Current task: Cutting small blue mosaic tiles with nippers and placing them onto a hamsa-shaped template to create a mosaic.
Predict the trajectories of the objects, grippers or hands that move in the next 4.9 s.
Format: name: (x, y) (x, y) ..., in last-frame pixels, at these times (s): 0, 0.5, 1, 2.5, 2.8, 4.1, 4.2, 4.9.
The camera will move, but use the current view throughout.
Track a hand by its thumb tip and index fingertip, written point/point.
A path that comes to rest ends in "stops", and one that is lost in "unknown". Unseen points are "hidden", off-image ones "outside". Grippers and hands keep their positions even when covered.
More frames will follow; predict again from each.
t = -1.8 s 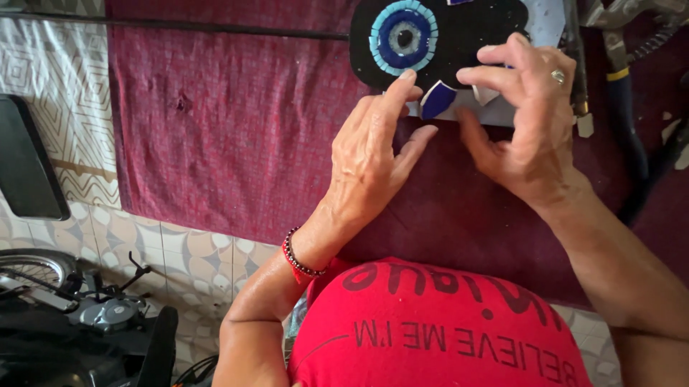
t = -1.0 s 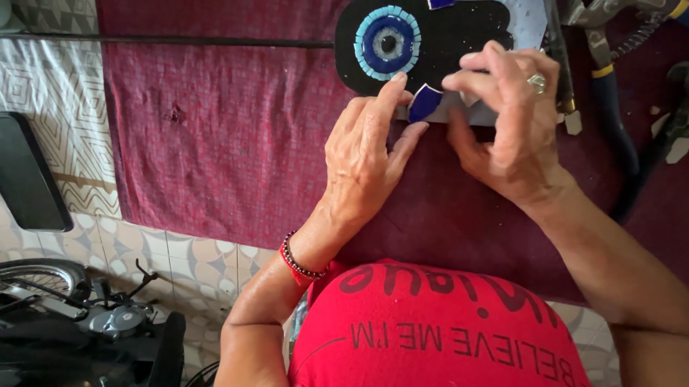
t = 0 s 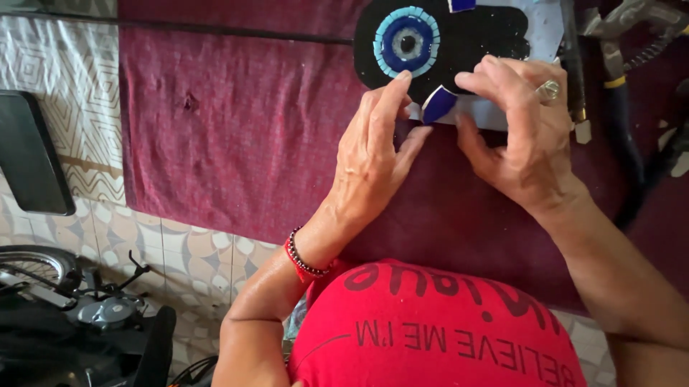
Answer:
dark blue petal-shaped tile piece: (438, 104) (438, 104) (437, 106) (442, 106) (446, 105) (463, 96) (469, 87) (479, 69)
tile nippers with blue and yellow handles: (627, 54) (627, 54) (627, 54) (627, 54) (627, 54) (687, 32) outside (572, 93)
left hand: (423, 122)/(402, 78) (425, 118)/(407, 78) (425, 116)/(408, 78) (445, 120)/(424, 81) (457, 111)/(436, 76) (468, 108)/(463, 62) (479, 100)/(471, 60) (480, 83)/(469, 56)
right hand: (463, 98)/(485, 68) (448, 100)/(477, 70) (450, 99)/(473, 70) (484, 91)/(531, 47) (526, 86)/(555, 30) unknown

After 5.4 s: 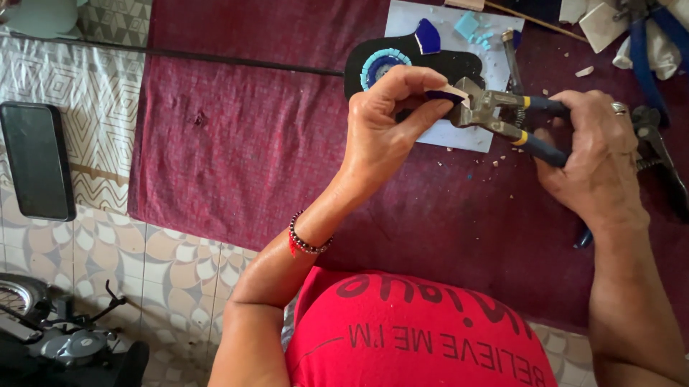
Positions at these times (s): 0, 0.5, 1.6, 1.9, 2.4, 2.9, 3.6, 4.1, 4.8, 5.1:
tile nippers with blue and yellow handles: (517, 117) (517, 122) (523, 116) (524, 118) (523, 121) (523, 123) (570, 98) (531, 116) stops
left hand: (448, 105)/(441, 86) (448, 108)/(441, 89) (450, 103)/(442, 88) (451, 105)/(446, 92) (452, 107)/(446, 92) (448, 106)/(441, 87) (446, 102)/(439, 76) (451, 104)/(455, 74) (453, 109)/(445, 92) (453, 109)/(445, 92)
right hand: (539, 127)/(553, 103) (524, 135)/(554, 116) (527, 139)/(550, 94) (523, 137)/(549, 96) (533, 132)/(549, 109) (538, 128)/(553, 124) (560, 113)/(585, 106) (535, 134)/(558, 101) (521, 141)/(545, 104) (523, 140)/(543, 110)

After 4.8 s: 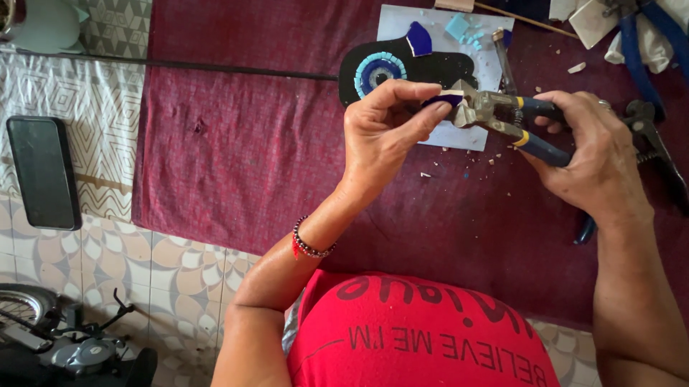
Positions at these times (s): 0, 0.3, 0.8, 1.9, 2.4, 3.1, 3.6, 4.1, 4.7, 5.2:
tile nippers with blue and yellow handles: (516, 118) (517, 119) (517, 122) (522, 124) (532, 113) (520, 116) stops
left hand: (445, 111)/(437, 94) (445, 111)/(437, 95) (441, 106)/(434, 93) (445, 111)/(441, 89) (437, 105)/(435, 62) (441, 107)/(439, 85) (444, 110)/(444, 87) (446, 113)/(449, 90) (442, 108)/(442, 89) (447, 113)/(449, 91)
right hand: (516, 140)/(538, 103) (518, 139)/(537, 108) (535, 131)/(545, 115) (543, 131)/(546, 116) (532, 130)/(557, 113) (522, 138)/(542, 101) (516, 144)/(538, 101) (530, 134)/(543, 110) (530, 136)/(548, 114) (521, 142)/(541, 101)

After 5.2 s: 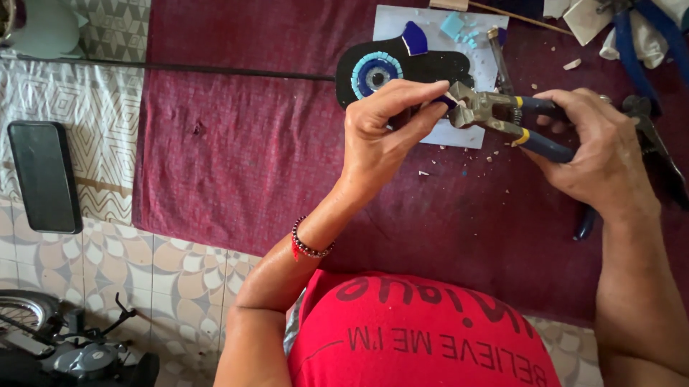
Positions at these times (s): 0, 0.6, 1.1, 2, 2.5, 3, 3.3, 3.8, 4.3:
dark blue petal-shaped tile piece: (446, 101) (448, 107) (452, 108) (444, 102) (450, 109) (452, 120) (451, 110) (452, 119) (458, 133)
tile nippers with blue and yellow handles: (515, 117) (516, 121) (521, 122) (527, 119) (521, 122) (529, 132) (531, 120) (523, 128) (532, 138)
left hand: (443, 110)/(445, 89) (444, 112)/(450, 95) (447, 114)/(451, 96) (442, 104)/(444, 84) (444, 113)/(450, 85) (448, 118)/(455, 99) (441, 109)/(454, 87) (445, 115)/(457, 94) (451, 127)/(465, 108)
right hand: (518, 139)/(537, 98) (526, 136)/(543, 103) (533, 138)/(545, 104) (541, 133)/(549, 101) (531, 139)/(544, 103) (546, 132)/(557, 119) (541, 130)/(548, 105) (527, 144)/(538, 101) (531, 141)/(554, 125)

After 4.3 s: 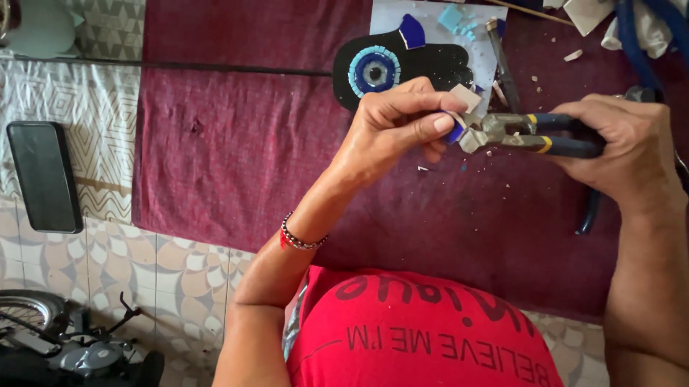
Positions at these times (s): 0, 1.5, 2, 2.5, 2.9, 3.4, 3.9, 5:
dark blue petal-shaped tile piece: (454, 128) (400, 112) (408, 113) (416, 114) (390, 105) (407, 120) stops
tile nippers with blue and yellow handles: (532, 132) (568, 54) (564, 63) (549, 69) stops
left hand: (448, 122)/(462, 102) (393, 110)/(397, 94) (400, 141)/(417, 137) (411, 115)/(409, 109) (381, 101)/(383, 89) (380, 111)/(393, 92) (394, 136)/(382, 112) (394, 134)/(387, 108)
right hand: (531, 136)/(554, 119) (543, 103)/(621, 56) (539, 113)/(640, 51) (558, 95)/(601, 50) (422, 179)/(424, 163) (442, 122)/(454, 130) (409, 117)/(413, 99) (436, 104)/(466, 58)

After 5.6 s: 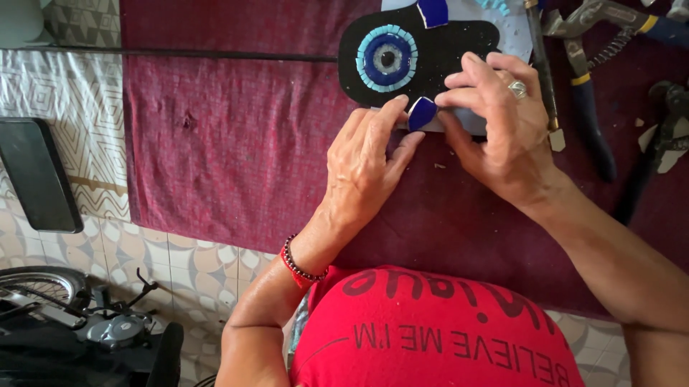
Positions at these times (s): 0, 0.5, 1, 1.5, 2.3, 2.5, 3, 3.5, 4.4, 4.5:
left hand: (418, 128)/(402, 100) (414, 126)/(404, 101) (415, 127)/(407, 102) (411, 126)/(404, 100) (417, 135)/(398, 98) (393, 135)/(374, 90) (354, 136)/(363, 89) (395, 139)/(409, 130) (423, 135)/(427, 115) (422, 134)/(426, 116)
right hand: (440, 99)/(466, 64) (438, 100)/(462, 63) (439, 97)/(472, 56) (436, 100)/(464, 63) (481, 107)/(497, 55) (504, 100)/(514, 47) (507, 105)/(475, 76) (479, 111)/(472, 123) (474, 116)/(446, 124) (471, 113)/(442, 121)

